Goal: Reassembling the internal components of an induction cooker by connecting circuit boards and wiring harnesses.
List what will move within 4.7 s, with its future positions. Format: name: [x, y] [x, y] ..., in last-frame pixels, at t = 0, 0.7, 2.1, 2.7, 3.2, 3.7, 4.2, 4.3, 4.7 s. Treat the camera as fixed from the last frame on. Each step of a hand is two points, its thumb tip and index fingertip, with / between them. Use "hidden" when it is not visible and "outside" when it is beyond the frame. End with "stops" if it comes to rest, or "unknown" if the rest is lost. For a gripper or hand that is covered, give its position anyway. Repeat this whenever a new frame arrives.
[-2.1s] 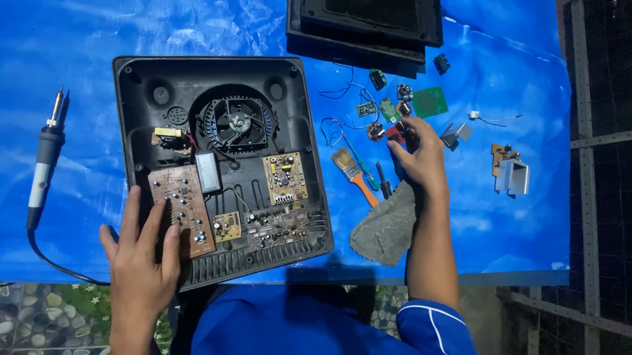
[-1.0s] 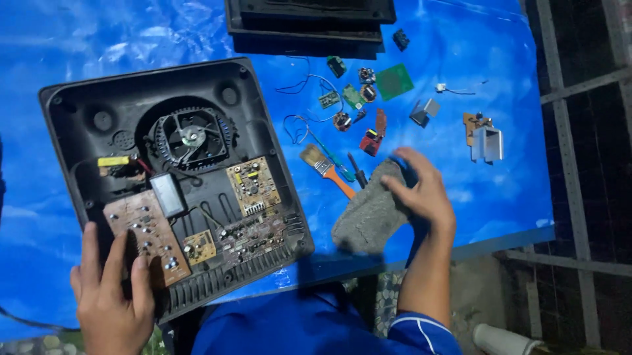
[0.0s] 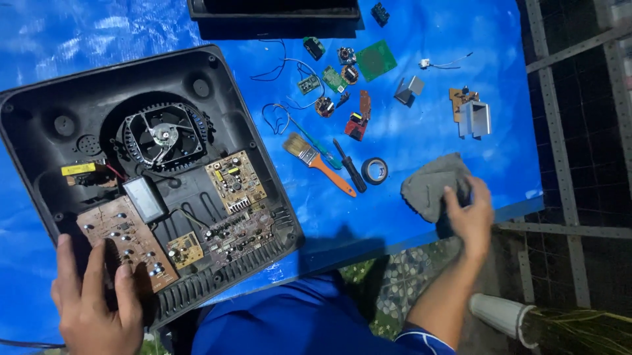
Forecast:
gray cloth: [434, 187] [434, 170] stops
black electrical tape roll: [374, 171] [378, 164] [389, 144] stops
short black wire harness: [183, 214] [183, 214] [183, 214] [183, 214] [183, 214] [171, 212] [165, 215] [165, 215] [167, 226]
left hand: [123, 272]/[103, 245] [127, 273]/[103, 246] [126, 264]/[109, 245] [125, 265]/[108, 246] [143, 248]/[99, 217] [153, 224]/[133, 194] [163, 225]/[136, 197] [163, 224]/[136, 198] [150, 224]/[132, 197]
right hand: [450, 191]/[470, 178] [378, 182]/[383, 163] [238, 197]/[231, 190] [237, 201]/[228, 194] [196, 233]/[183, 216] [194, 232]/[178, 221] [165, 208]/[153, 206] [163, 207]/[152, 204] [168, 218]/[160, 214]

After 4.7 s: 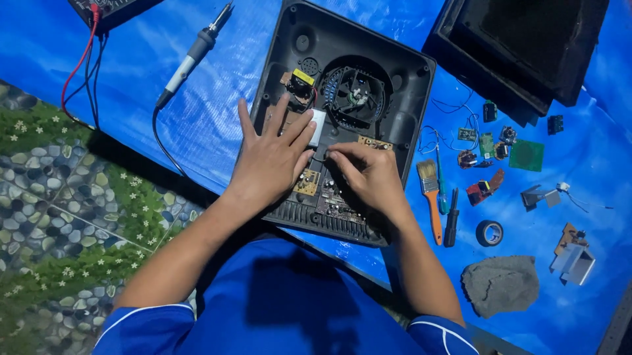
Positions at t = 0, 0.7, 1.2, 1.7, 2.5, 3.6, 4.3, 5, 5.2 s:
short black wire harness: [322, 161] [315, 158] [312, 154] [314, 152] [317, 149] [318, 149] [320, 148] stops
left hand: [313, 151]/[313, 124] [276, 164]/[303, 154] [283, 172]/[299, 170] [290, 151]/[317, 131] [287, 153]/[309, 133] [300, 162]/[309, 135] [280, 157]/[308, 135] stops
right hand: [335, 156]/[331, 149] [329, 170]/[320, 166] [320, 163]/[312, 162] [320, 171]/[315, 168] [319, 170]/[318, 151] [324, 166]/[319, 153] [322, 170]/[319, 157] [337, 169]/[326, 164] [335, 171]/[325, 166]

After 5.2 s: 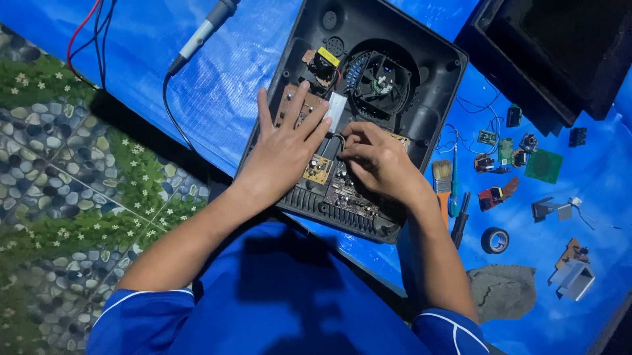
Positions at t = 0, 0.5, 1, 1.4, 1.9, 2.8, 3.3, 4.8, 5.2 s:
left hand: [295, 139]/[328, 122] [295, 139]/[329, 122] [301, 162]/[334, 129] [297, 163]/[323, 134] [335, 190]/[333, 192] [326, 178]/[327, 181] [334, 187]/[334, 188] [325, 185]/[335, 180] [324, 187]/[334, 182]
right hand: [351, 163]/[342, 157] [351, 160]/[342, 155] [351, 158]/[344, 136] [345, 152]/[342, 133] [348, 145]/[344, 133] [350, 153]/[343, 127] [353, 153]/[345, 126] [351, 164]/[343, 149] [350, 161]/[344, 142]

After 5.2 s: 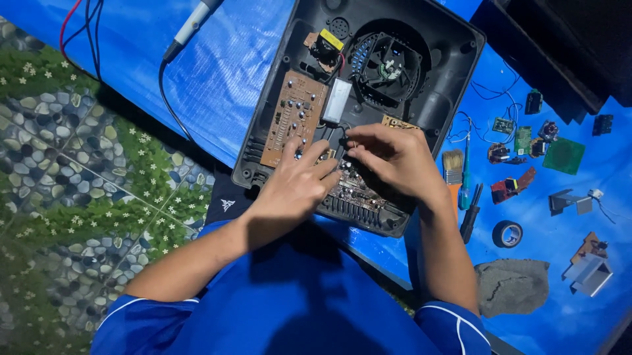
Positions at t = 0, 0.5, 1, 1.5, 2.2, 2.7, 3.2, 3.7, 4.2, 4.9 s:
left hand: [327, 180]/[337, 175] [328, 180]/[338, 176] [325, 177]/[331, 169] [275, 136]/[279, 129] [280, 139]/[284, 127] [282, 142]/[288, 133] [311, 157]/[323, 143] [312, 160]/[317, 150] stops
right hand: [354, 153]/[348, 133] [354, 151]/[346, 141] [350, 153]/[344, 140] [340, 154]/[335, 142] [338, 149]/[331, 144] [344, 145]/[337, 141] [348, 146]/[341, 142] stops

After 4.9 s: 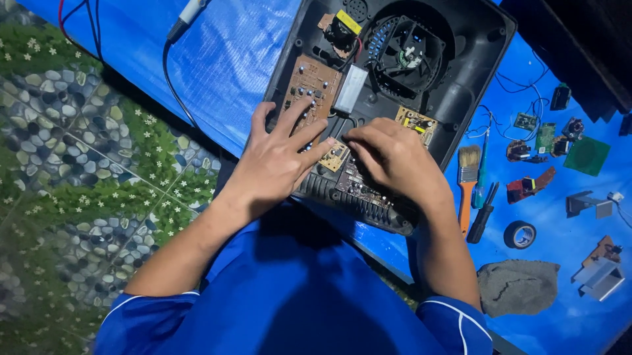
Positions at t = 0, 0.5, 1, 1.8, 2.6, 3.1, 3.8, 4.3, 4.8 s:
left hand: [317, 153]/[329, 145] [314, 150]/[334, 149] [315, 149]/[334, 148] [316, 150]/[332, 151] [294, 123]/[300, 103] [247, 107]/[257, 93] [267, 104]/[277, 93] [256, 109]/[266, 94] [253, 103]/[265, 96]
right hand: [358, 143]/[348, 136] [351, 154]/[345, 142] [346, 155]/[348, 143] [348, 155]/[355, 143] [385, 145]/[391, 131] [485, 154]/[499, 133] [376, 196]/[382, 169] [361, 190]/[369, 158] [338, 160]/[345, 128]

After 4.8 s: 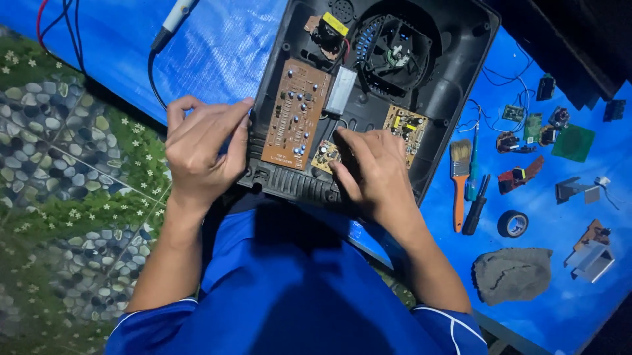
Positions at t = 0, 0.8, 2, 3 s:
right hand: [332, 161]/[338, 128] [330, 162]/[333, 139] stops

